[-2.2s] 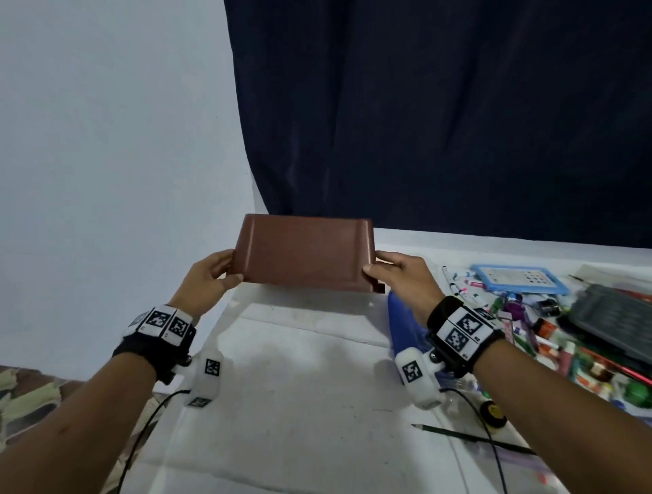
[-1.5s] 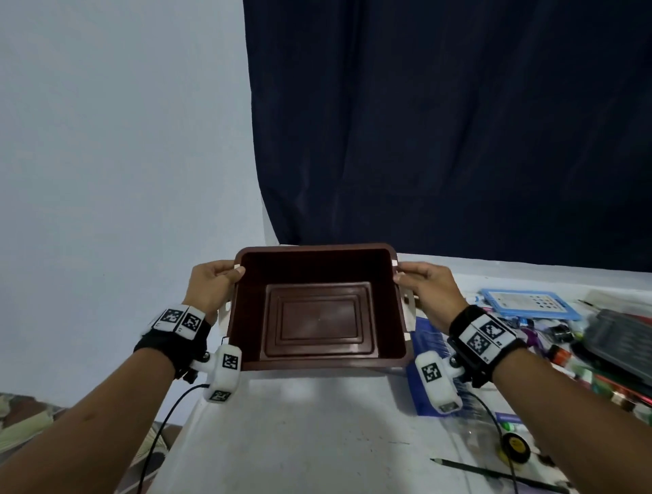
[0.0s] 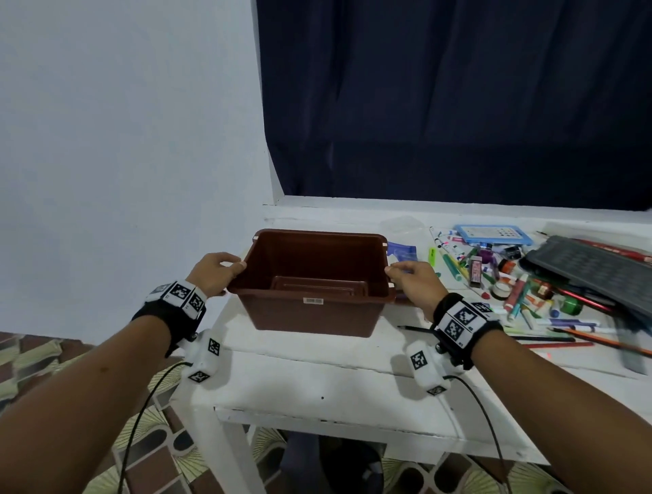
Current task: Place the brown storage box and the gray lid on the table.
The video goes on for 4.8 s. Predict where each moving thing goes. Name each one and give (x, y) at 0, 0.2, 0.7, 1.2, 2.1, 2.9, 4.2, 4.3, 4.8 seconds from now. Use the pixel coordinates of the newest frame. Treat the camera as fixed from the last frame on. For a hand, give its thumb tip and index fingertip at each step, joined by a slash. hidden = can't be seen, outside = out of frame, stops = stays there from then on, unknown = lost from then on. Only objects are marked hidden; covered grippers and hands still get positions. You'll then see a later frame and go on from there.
gray lid: (596, 270) (596, 270) (596, 270) (574, 293) (495, 202) (329, 208) (328, 256) stops
left hand: (244, 262)/(243, 264) (264, 231)/(261, 227) (477, 213)/(477, 217) (556, 247)/(557, 250) (463, 190)/(464, 183) (274, 205)/(272, 197) (268, 260)/(274, 260) (271, 260)/(280, 257) (276, 261)/(283, 249)
right hand: (386, 266)/(385, 269) (420, 255)/(417, 257) (595, 265)/(590, 266) outside (610, 205)/(610, 196) (372, 204)/(377, 191) (378, 269)/(373, 270) (379, 264)/(370, 267) (374, 266)/(372, 262)

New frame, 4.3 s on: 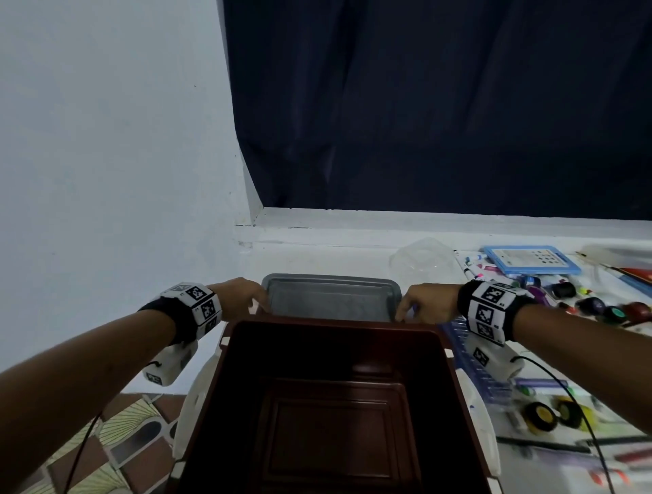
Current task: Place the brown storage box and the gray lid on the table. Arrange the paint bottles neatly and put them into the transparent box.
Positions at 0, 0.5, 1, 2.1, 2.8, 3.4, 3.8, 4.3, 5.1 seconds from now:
gray lid: (331, 298) (329, 302) (354, 304) stops
long transparent box: (638, 256) (638, 256) (638, 256) (638, 256) (638, 256) (628, 259) outside outside outside
left hand: (255, 315)/(268, 308) (262, 315)/(269, 293) (353, 246)/(349, 233) (627, 338)/(611, 325) (635, 303)/(627, 301) (607, 267)/(611, 251) (634, 217)/(630, 214) outside/(638, 276) outside/(616, 484)
right hand: (411, 323)/(397, 324) (401, 321)/(395, 312) (504, 287)/(502, 278) outside outside outside outside outside outside

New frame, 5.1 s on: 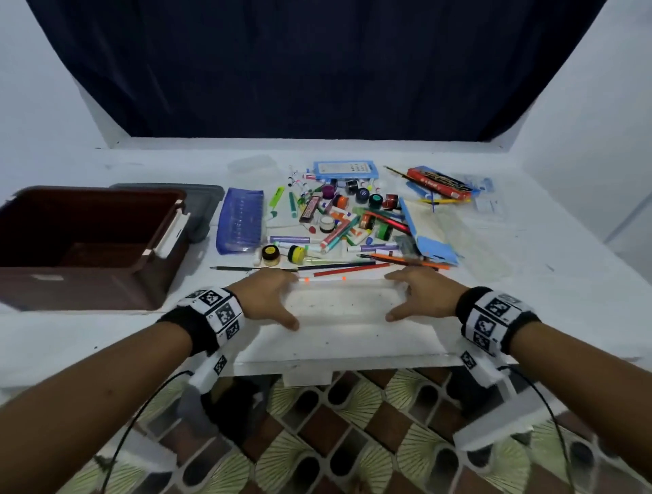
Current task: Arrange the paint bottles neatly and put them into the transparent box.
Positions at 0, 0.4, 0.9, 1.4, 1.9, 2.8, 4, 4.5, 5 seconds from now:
long transparent box: (343, 301) (341, 290) (339, 285) stops
yellow paint bottle: (270, 254) (270, 254) (270, 254) (271, 242) (274, 244) (287, 264) (286, 274) stops
yellow paint bottle: (296, 255) (296, 255) (296, 255) (296, 255) (291, 246) (311, 267) (306, 273) stops
green paint bottle: (383, 231) (383, 231) (383, 231) (383, 231) (383, 231) (383, 231) (384, 231) (384, 227) (359, 230)
left hand: (303, 327)/(298, 283) (299, 302)/(298, 268) (299, 306)/(297, 259) (277, 255)/(274, 245) (272, 248)/(267, 247) (289, 274)/(289, 266) (329, 222)/(331, 213) (325, 222)/(329, 212) (331, 230)/(333, 220)
right hand: (385, 317)/(385, 275) (382, 301)/(383, 266) (379, 298)/(381, 261) (337, 249)/(338, 233) (292, 249)/(296, 240) (309, 277)/(312, 272) (378, 224)/(389, 221) (375, 224)/(389, 217) (356, 236)/(363, 242)

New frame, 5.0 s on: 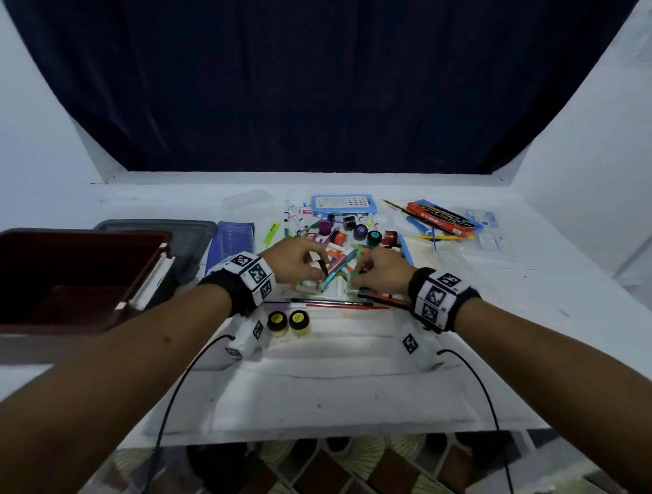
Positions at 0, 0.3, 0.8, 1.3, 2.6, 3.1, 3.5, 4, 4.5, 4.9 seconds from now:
white paint bottle: (319, 263) (312, 296) (319, 317) stops
green paint bottle: (357, 273) (341, 299) (340, 316) (339, 315) (339, 321) stops
orange paint bottle: (338, 237) (338, 237) (338, 237) (338, 237) (342, 236) (352, 227) (351, 265) (361, 297) (365, 307) (365, 314)
brown paint bottle: (364, 260) (364, 260) (364, 260) (364, 260) (368, 250) (381, 228) (383, 267) (387, 302) (383, 307) (381, 315)
left hand: (325, 275)/(327, 264) (318, 310)/(317, 289) (319, 321)/(318, 320) (322, 323)/(325, 310) (341, 243)/(343, 240) (356, 235)/(355, 226) (359, 279)/(358, 264) (360, 305)/(356, 303) (361, 318)/(358, 308) (359, 321)/(355, 312)
right hand: (352, 281)/(360, 286) (334, 309)/(342, 302) (337, 321)/(342, 314) (334, 324)/(339, 311) (361, 249)/(372, 241) (373, 234)/(378, 237) (375, 272)/(383, 269) (382, 308)/(385, 301) (379, 316)/(386, 311) (377, 323)/(379, 317)

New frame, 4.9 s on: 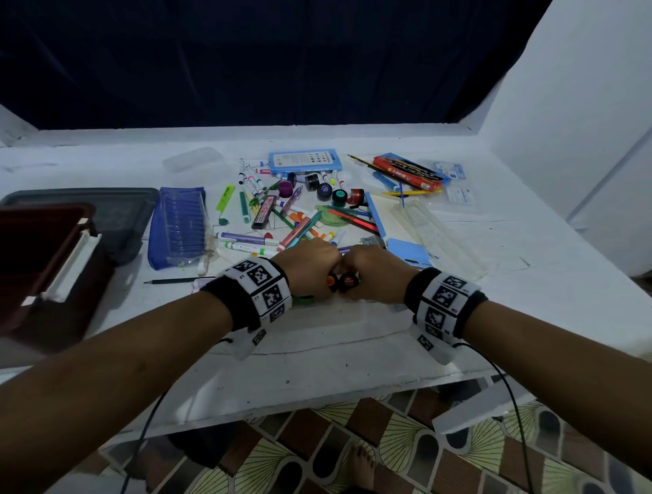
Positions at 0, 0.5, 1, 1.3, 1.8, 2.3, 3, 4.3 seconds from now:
dark blue paint bottle: (324, 191) (324, 191) (324, 191) (324, 191) (325, 190) (321, 185) (239, 256) (235, 312)
teal paint bottle: (339, 197) (339, 197) (339, 197) (339, 197) (342, 193) (344, 189) (278, 258) (259, 311)
left hand: (326, 289)/(322, 280) (334, 295)/(331, 276) (335, 234)/(326, 218) (325, 199)/(318, 185) (321, 200)/(328, 184) (325, 193)/(318, 190) (245, 266)/(246, 245) (240, 315)/(235, 299)
right hand: (345, 289)/(347, 283) (341, 286)/(348, 279) (355, 224)/(358, 222) (349, 185)/(352, 190) (332, 205)/(338, 192) (342, 182)/(343, 187) (273, 259)/(273, 245) (260, 312)/(263, 302)

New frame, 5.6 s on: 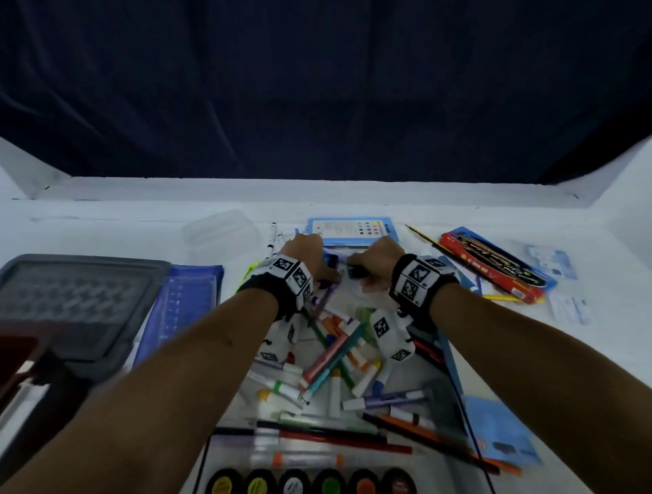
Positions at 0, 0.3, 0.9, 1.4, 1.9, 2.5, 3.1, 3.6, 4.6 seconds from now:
purple paint bottle: hidden (319, 279) (266, 352) outside outside outside outside stops
black paint bottle: (357, 271) (353, 273) (318, 385) outside outside stops
blue paint bottle: (331, 261) (331, 261) (331, 261) (331, 261) (331, 261) (331, 261) (331, 261) (331, 267) (349, 263)
red paint bottle: (417, 308) (417, 308) (417, 308) (417, 308) (417, 308) (417, 308) (417, 308) (411, 305) (414, 333)
left hand: (339, 276)/(314, 259) (333, 271)/(313, 275) (293, 367)/(273, 351) outside outside outside (316, 438)/(309, 420) (327, 289)/(323, 282) (366, 297)/(372, 290)
right hand: (346, 258)/(360, 263) (348, 266)/(354, 265) (317, 380)/(320, 367) outside outside outside (369, 404)/(375, 405) (407, 286)/(409, 288) (402, 319)/(405, 323)

